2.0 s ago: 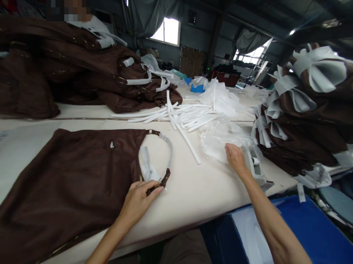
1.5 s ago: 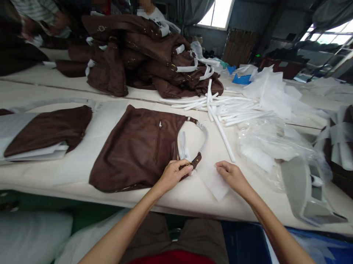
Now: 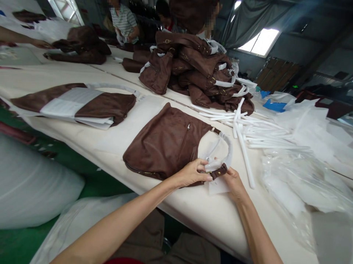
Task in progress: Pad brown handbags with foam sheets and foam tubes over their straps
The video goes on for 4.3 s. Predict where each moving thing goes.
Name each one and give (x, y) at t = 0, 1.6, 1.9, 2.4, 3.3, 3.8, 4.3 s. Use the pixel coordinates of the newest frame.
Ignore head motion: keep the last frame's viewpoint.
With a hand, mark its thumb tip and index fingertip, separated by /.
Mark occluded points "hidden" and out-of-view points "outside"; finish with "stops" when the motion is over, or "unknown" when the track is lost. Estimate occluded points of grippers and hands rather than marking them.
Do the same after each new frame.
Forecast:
small white foam sheet: (218, 181) (214, 173) (213, 177) (212, 170) (210, 177) (208, 173) (208, 173)
left hand: (212, 181)/(210, 165) (207, 179)/(205, 165) (207, 179)/(208, 174) (208, 178)/(209, 176) (211, 176)/(210, 177) (208, 177)/(202, 185) (207, 179)/(203, 185)
right hand: (217, 170)/(215, 164) (216, 164)/(215, 167) (211, 168)/(209, 171) (223, 178)/(222, 165) (224, 189)/(216, 179) (209, 178)/(212, 181) (214, 180)/(212, 162)

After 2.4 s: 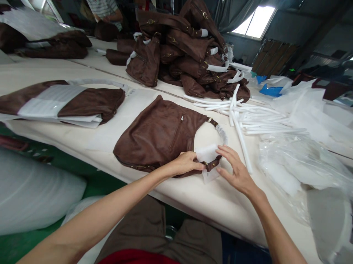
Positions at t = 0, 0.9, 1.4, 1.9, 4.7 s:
brown handbag with zip pocket: (160, 137) (162, 136) (160, 135) (159, 136) (187, 132)
left hand: (204, 168)/(205, 166) (207, 165)/(206, 166) (204, 167)/(199, 175) (204, 169)/(200, 175) (208, 168)/(199, 168)
right hand: (219, 166)/(217, 154) (222, 177)/(212, 168) (206, 167)/(209, 170) (210, 169)/(208, 151) outside

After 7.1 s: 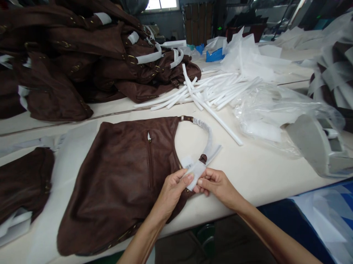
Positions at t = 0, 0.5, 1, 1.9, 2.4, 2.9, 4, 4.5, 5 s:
brown handbag with zip pocket: (122, 182) (125, 184) (124, 183) (135, 183) (123, 191) (109, 213) (126, 184) (131, 216) (134, 218)
small white foam sheet: (195, 175) (198, 178) (207, 180) (224, 216) stops
small white foam sheet: hidden hidden hidden hidden hidden hidden hidden (210, 166) (194, 146)
left hand: (194, 176)/(200, 182) (197, 179)/(204, 177) (203, 186)/(200, 173) (178, 124)/(176, 120) (181, 149)/(186, 137) (197, 157)/(190, 160) (195, 155)/(189, 157) (193, 155)/(190, 159) (191, 154)/(187, 148)
right hand: (197, 181)/(198, 185) (195, 178)/(196, 181) (220, 174)/(219, 171) (201, 128)/(200, 127) (219, 129)/(213, 127) (232, 135)/(224, 133) (311, 111)/(310, 112) (209, 164)/(211, 164) (199, 146)/(197, 142)

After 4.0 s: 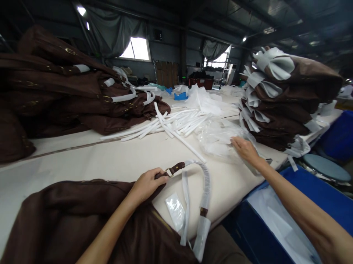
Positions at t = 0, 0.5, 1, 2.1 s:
brown handbag with zip pocket: (91, 224) (95, 263) outside outside
small white foam sheet: hidden (182, 185) (167, 169) (167, 172)
left hand: (168, 177)/(163, 181) (167, 177)/(164, 182) (165, 176)/(161, 172) (166, 181)/(171, 178)
right hand: (236, 135)/(237, 135) (181, 183)/(183, 183) (171, 168)/(170, 165) (172, 174)/(178, 174)

